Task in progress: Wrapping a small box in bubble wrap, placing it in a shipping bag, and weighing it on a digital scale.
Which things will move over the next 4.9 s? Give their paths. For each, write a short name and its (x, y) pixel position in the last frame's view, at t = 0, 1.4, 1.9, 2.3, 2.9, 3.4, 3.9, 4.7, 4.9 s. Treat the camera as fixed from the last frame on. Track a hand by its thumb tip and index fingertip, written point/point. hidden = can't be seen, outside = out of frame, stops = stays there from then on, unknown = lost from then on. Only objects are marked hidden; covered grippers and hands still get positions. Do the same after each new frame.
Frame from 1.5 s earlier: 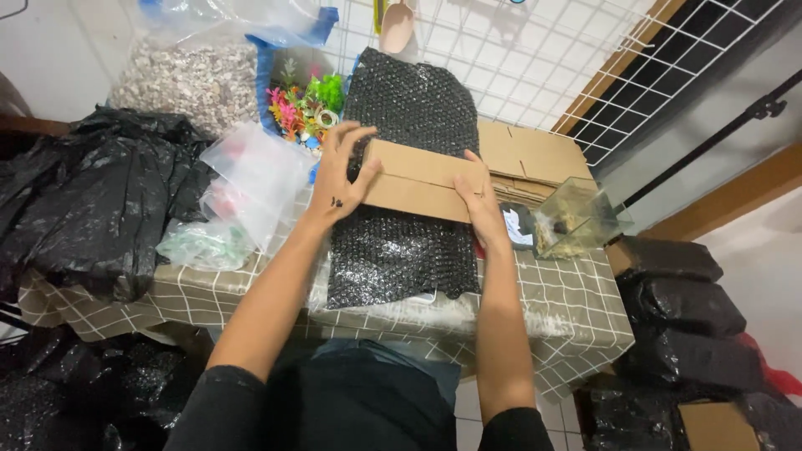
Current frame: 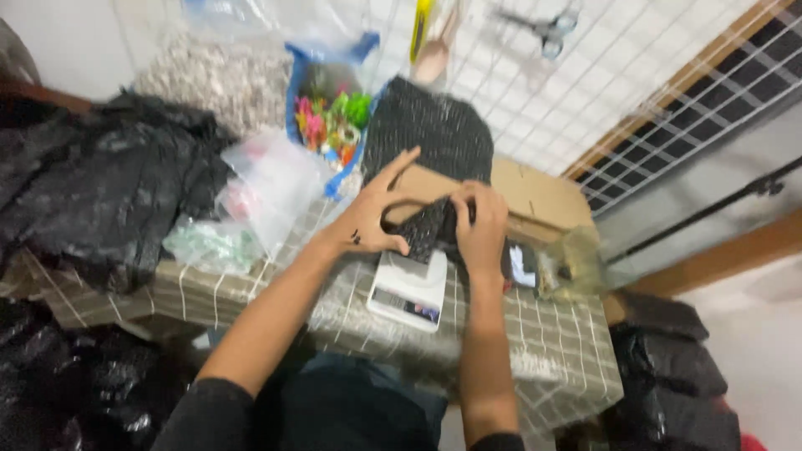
small brown cardboard box: (424, 190) (445, 188) (478, 206) (478, 206) (468, 206) (430, 178) hidden hidden hidden
black bubble wrap sheet: (429, 163) (440, 183) (472, 184) (456, 185) (454, 173) (422, 191) (427, 196) (428, 212) (435, 219)
left hand: (411, 262)/(436, 200) (392, 173)/(391, 179) (469, 210)/(479, 184) (461, 216)/(457, 199) (457, 206)/(454, 192) (445, 192)/(444, 141) (408, 176)/(382, 107) (361, 157)/(378, 157) (429, 188)/(439, 184)
right hand: (454, 194)/(460, 197) (480, 200)/(493, 215) (483, 205)/(494, 218) (504, 176)/(513, 174) (508, 170)/(512, 153) (467, 208)/(471, 197) (476, 216)/(479, 211) (477, 210)/(494, 210) (471, 214)/(490, 212)

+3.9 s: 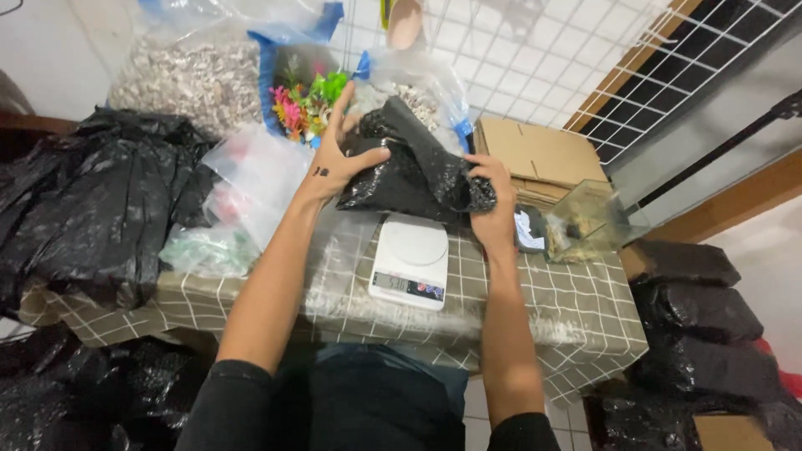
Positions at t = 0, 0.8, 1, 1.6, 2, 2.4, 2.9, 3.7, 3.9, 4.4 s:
black bubble wrap sheet: (411, 169) (415, 186) (421, 193) (424, 193) (426, 185) (423, 185) (419, 189) (421, 170) (419, 188) (411, 186)
left hand: (388, 151)/(351, 81) (336, 139)/(354, 135) (408, 162)/(417, 155) (430, 192)/(447, 173) (428, 234)/(441, 194) (416, 200)/(415, 199) (422, 213)/(419, 204) (421, 206)/(436, 196) (426, 210)/(445, 200) (426, 186)/(429, 189)
right hand: (467, 184)/(467, 177) (468, 177)/(486, 175) (462, 182)/(481, 178) (519, 179)/(531, 171) (492, 182)/(497, 176) (498, 175)/(497, 166) (467, 180)/(492, 146) (489, 181)/(491, 155) (491, 177)/(496, 164) (447, 198)/(477, 194)

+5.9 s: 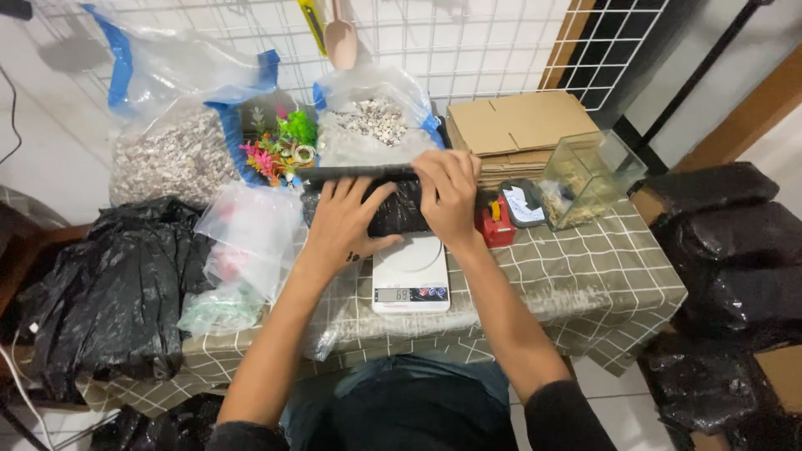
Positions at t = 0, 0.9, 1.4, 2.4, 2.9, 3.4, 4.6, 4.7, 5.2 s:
black bubble wrap sheet: (382, 200) (375, 154) stops
left hand: (395, 236)/(392, 188) (389, 203)/(376, 180) (371, 187)/(375, 185) (333, 165)/(297, 141) (335, 166)/(313, 146) (371, 195)/(378, 178) (494, 239)/(501, 203) stops
right hand: (418, 163)/(409, 165) (410, 169)/(401, 173) (400, 176)/(399, 179) (410, 166)/(426, 147) (423, 157)/(448, 130) (492, 156)/(501, 136) (498, 216)/(502, 226) (502, 214)/(504, 227) (506, 228)/(504, 241)

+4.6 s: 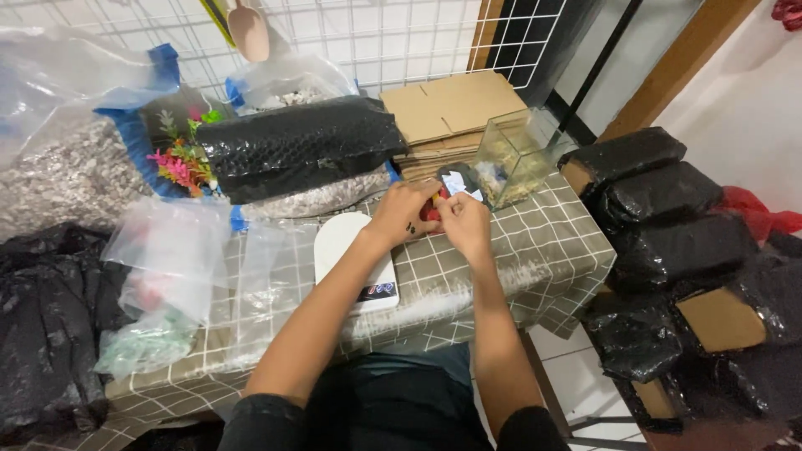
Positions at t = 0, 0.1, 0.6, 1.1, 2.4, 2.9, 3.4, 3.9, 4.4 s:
left hand: (438, 225)/(442, 188) (438, 225)/(443, 187) (440, 227)/(442, 191) (442, 228)/(444, 204) (435, 227)/(443, 204) (436, 228)/(445, 205) (337, 180)/(329, 158) (279, 182)/(248, 152) (310, 190)/(312, 176)
right hand: (440, 202)/(445, 211) (443, 199)/(447, 212) (448, 213)/(449, 226) (444, 215)/(447, 227) (446, 219)/(447, 231) (445, 227)/(447, 234) (414, 193)/(428, 165) (324, 167)/(322, 142) (335, 158)/(331, 140)

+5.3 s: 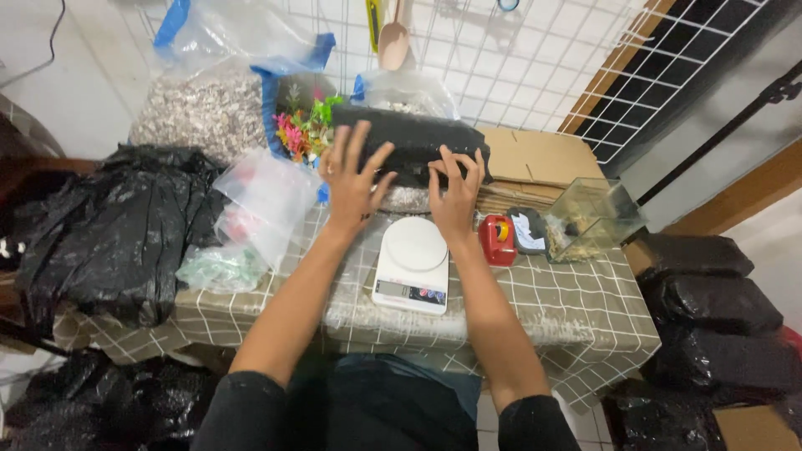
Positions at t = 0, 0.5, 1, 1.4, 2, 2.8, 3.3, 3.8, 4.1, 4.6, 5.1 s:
black bubble wrap sheet: (409, 147) (410, 139) (423, 156) (425, 162) (425, 164) (425, 165) (426, 167) (427, 166) (422, 164) (413, 164) (410, 162)
left hand: (393, 167)/(393, 144) (377, 157)/(333, 121) (384, 170)/(324, 118) (384, 171)/(343, 130) (435, 186)/(436, 147) (428, 174)/(433, 175) (417, 191)/(425, 185) (403, 171)/(411, 159) (403, 182)/(404, 170) (368, 160)/(357, 146) (376, 155)/(356, 135)
right hand: (433, 166)/(443, 144) (439, 166)/(496, 137) (465, 169)/(521, 141) (463, 167)/(507, 158) (457, 162)/(492, 162) (478, 167)/(487, 166) (476, 164)/(523, 150) (477, 155)/(538, 130) (476, 157)/(537, 133) (481, 162)/(533, 137) (482, 152)/(518, 132)

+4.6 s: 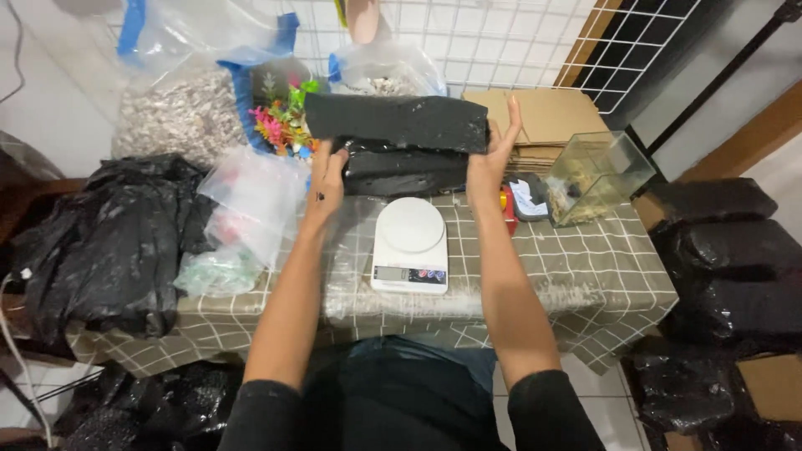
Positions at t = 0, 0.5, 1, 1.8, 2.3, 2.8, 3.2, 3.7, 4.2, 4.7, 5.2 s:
left hand: (348, 144)/(337, 130) (357, 136)/(335, 118) (351, 141)/(350, 147) (342, 151)/(303, 107) (391, 165)/(401, 134) (393, 158)/(396, 165) (402, 168)/(400, 163) (405, 173)/(402, 155) (404, 178)/(405, 153) (402, 168)/(404, 142) (401, 172)/(402, 150)
right hand: (466, 130)/(517, 95) (465, 120)/(503, 93) (417, 171)/(407, 132) (436, 146)/(443, 120) (445, 152)/(444, 142) (447, 150)/(477, 126) (472, 141)/(522, 121) (484, 138)/(540, 118) (403, 182)/(407, 179) (429, 165)/(421, 167) (412, 154)/(405, 162)

